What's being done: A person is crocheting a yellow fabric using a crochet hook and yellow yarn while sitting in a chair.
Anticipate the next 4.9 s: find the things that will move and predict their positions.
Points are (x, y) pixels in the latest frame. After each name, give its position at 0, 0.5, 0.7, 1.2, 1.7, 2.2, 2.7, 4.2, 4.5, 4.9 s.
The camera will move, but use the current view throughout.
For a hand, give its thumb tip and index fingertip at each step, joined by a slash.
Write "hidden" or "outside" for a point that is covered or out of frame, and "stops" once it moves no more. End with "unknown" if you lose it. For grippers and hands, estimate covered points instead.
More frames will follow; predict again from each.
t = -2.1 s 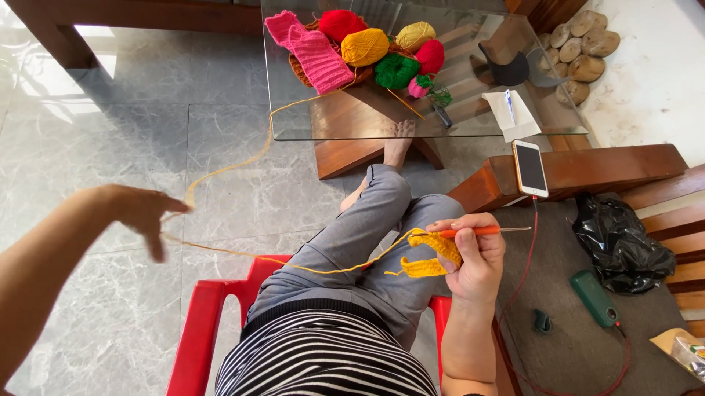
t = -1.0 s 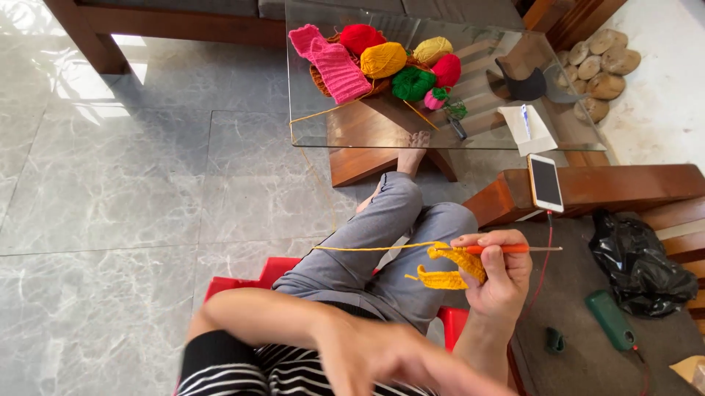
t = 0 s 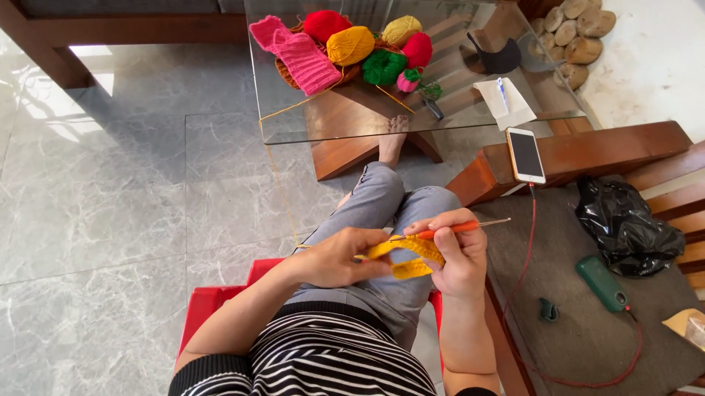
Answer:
orange crochet hook: (457, 228) (440, 232) (433, 238) (429, 239) (409, 269) (410, 270) (405, 281) (411, 258) (411, 261) (378, 282)
yellow crochet piece: (414, 254) (403, 264) (402, 260) (395, 260) (370, 231) (370, 250) (368, 254) (366, 263) (367, 260) (381, 246)
left hand: (390, 272)/(400, 248) (325, 239)/(355, 219) (365, 240)/(361, 204) (379, 285)/(369, 191) (387, 246)/(362, 181) (371, 256)/(353, 181) (371, 264)/(365, 195) (374, 271)/(365, 213) (372, 266)/(358, 209) (363, 255)/(347, 204)
right hand: (442, 228)/(436, 227) (426, 235)/(419, 236) (418, 242)/(412, 241) (411, 243)/(406, 240) (389, 259)/(388, 249) (396, 264)/(393, 262) (392, 272)/(391, 271) (400, 258)/(396, 253) (399, 257)/(395, 251) (366, 272)/(361, 274)

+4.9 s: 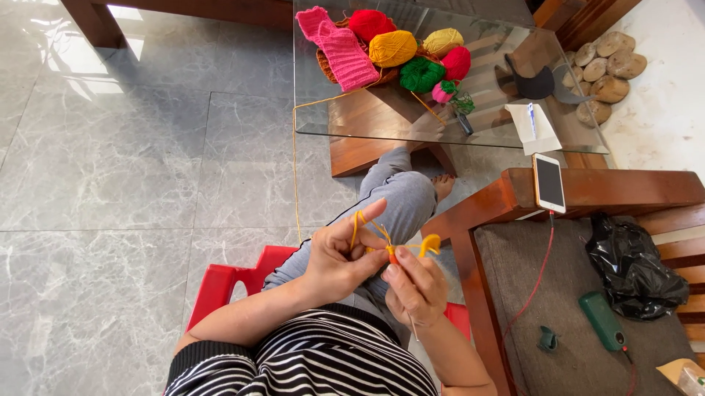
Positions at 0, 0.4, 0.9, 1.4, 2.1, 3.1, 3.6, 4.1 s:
orange crochet hook: (401, 284) (421, 286) (417, 283) (436, 302) (453, 295) (447, 273) (445, 248) (444, 257)
yellow crochet piece: (410, 249) (390, 266) (392, 264) (391, 268) (362, 298) (383, 279) (405, 272) (408, 279)
left hand: (390, 255)/(383, 202) (392, 262)/(384, 199) (385, 259)/(388, 202) (385, 261)/(390, 213) (371, 276)/(394, 253) (387, 270)/(393, 228) (371, 246)/(375, 239) (393, 307)/(381, 179)
right hand: (389, 273)/(385, 273) (395, 276)/(397, 270) (406, 276)/(402, 273) (425, 292)/(420, 285) (440, 298)/(427, 292) (433, 275)/(423, 269) (446, 246)/(431, 246) (441, 257)/(427, 257)

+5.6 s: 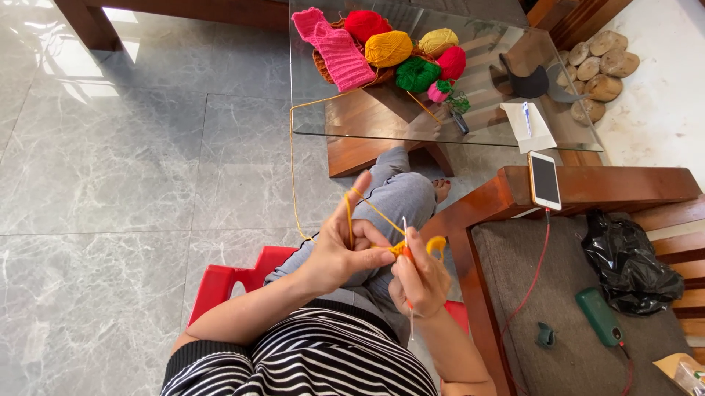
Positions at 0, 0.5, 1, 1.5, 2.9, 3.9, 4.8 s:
orange crochet hook: (409, 280) (443, 255) (443, 271) (397, 279) (433, 260) (407, 278) (441, 283)
yellow crochet piece: (416, 249) (401, 268) (401, 267) (416, 247) (388, 256) (390, 249) (396, 274)
left hand: (393, 259)/(365, 177) (386, 267)/(379, 179) (382, 254)/(383, 183) (387, 240)/(377, 186) (392, 266)/(389, 191) (384, 251)/(366, 180) (377, 259)/(390, 206)
right hand: (396, 263)/(396, 259) (447, 257)/(434, 252) (426, 269)/(422, 259) (387, 270)/(391, 263) (422, 258)/(416, 252) (391, 267)/(392, 260) (422, 278)/(419, 269)

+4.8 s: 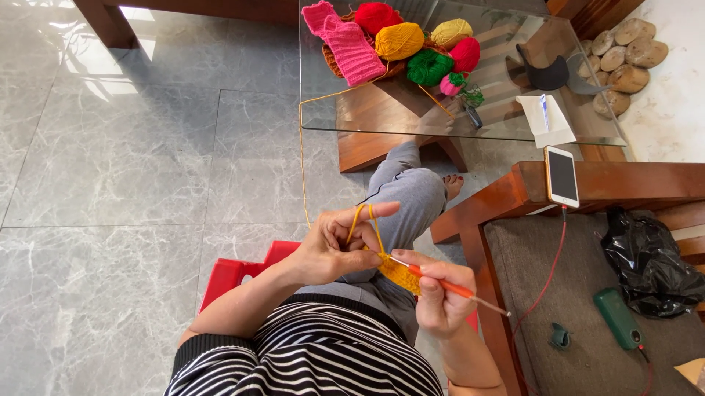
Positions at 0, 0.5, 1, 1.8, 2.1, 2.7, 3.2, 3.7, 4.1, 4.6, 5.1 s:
orange crochet hook: (447, 285) (433, 276) (402, 276) (435, 296) (445, 287) (433, 241) (449, 255) (438, 250) (439, 243) (442, 248) (415, 280)
yellow crochet piece: (401, 275) (397, 267) (412, 242) (384, 266) (360, 300) (401, 256) (381, 264) (398, 257) (402, 266) (407, 269) (423, 259)
left hand: (382, 259)/(396, 205) (398, 270)/(402, 207) (392, 250)/(387, 194) (380, 251)/(392, 212) (368, 273)/(394, 250) (392, 247)/(393, 219) (383, 265)/(400, 223) (388, 261)/(395, 227) (384, 247)/(388, 234) (390, 288)/(393, 193) (395, 275)/(403, 205)
right hand: (428, 279)/(425, 270) (418, 269)/(417, 261) (393, 261)/(388, 259) (424, 288)/(420, 280) (433, 289)/(422, 283) (433, 240)/(423, 239) (441, 257)/(431, 251) (432, 250)/(422, 247) (442, 243)/(429, 240) (443, 249)/(429, 248) (406, 284)/(411, 280)

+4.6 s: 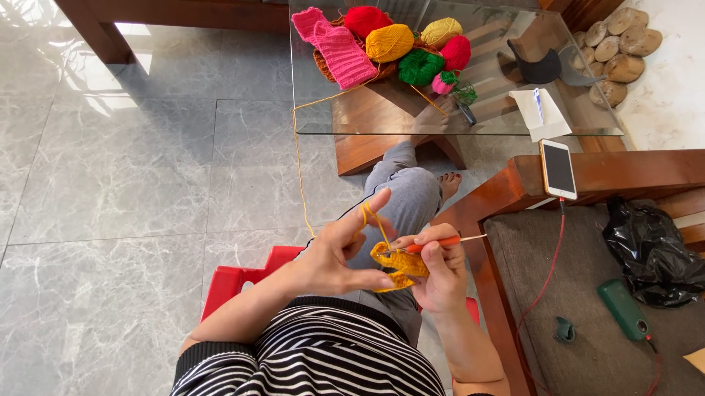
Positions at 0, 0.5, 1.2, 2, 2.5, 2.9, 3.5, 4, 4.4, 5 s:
orange crochet hook: (435, 244) (409, 277) (448, 248) (452, 260) (405, 279) (432, 288) (439, 263) (463, 253) (435, 261) (411, 283)
yellow crochet piece: (402, 266) (417, 256) (407, 267) (408, 267) (402, 236) (393, 258) (393, 267) (417, 267) (395, 266) (404, 245)
left hand: (384, 286)/(384, 192) (389, 272)/(395, 203) (395, 263)/(399, 210) (383, 257)/(391, 214) (386, 250)/(380, 195) (377, 249)/(378, 208) (381, 254)/(386, 228) (375, 258)/(357, 257) (388, 285)/(381, 187) (387, 255)/(379, 216)
right hand: (436, 245)/(423, 245) (401, 282)/(406, 277) (452, 246)/(439, 244) (433, 257)/(427, 254) (388, 266)/(393, 263) (411, 283)/(414, 269) (426, 263)/(423, 255) (464, 255)/(456, 251) (426, 261)/(420, 257) (394, 269)/(395, 262)

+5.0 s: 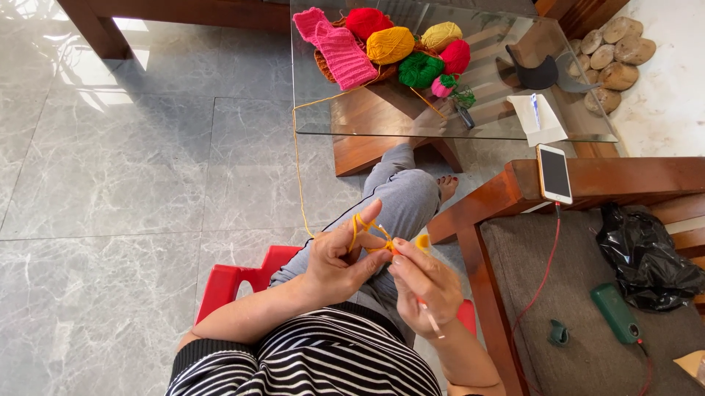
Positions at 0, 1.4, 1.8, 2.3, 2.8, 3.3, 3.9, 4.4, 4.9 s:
orange crochet hook: (412, 284) (424, 271) (405, 282) (426, 284) (441, 284) (435, 260) (440, 250) (440, 259) (412, 290)
yellow crochet piece: (405, 245) (390, 268) (391, 240) (381, 267) (360, 292) (389, 277) (407, 281) (402, 274) (412, 250)
left hand: (387, 256)/(380, 216) (393, 274)/(395, 215) (391, 255)/(383, 202) (381, 262)/(381, 202) (362, 272)/(391, 239) (378, 260)/(385, 227) (360, 258)/(339, 263) (394, 272)/(392, 198) (387, 261)/(381, 199)
right hand: (394, 269)/(396, 263) (414, 267)/(412, 260) (389, 264)/(389, 260) (408, 279)/(404, 268) (427, 282)/(420, 280) (430, 263)/(422, 259) (443, 250)/(432, 252) (435, 259)/(427, 255) (397, 279)/(406, 269)

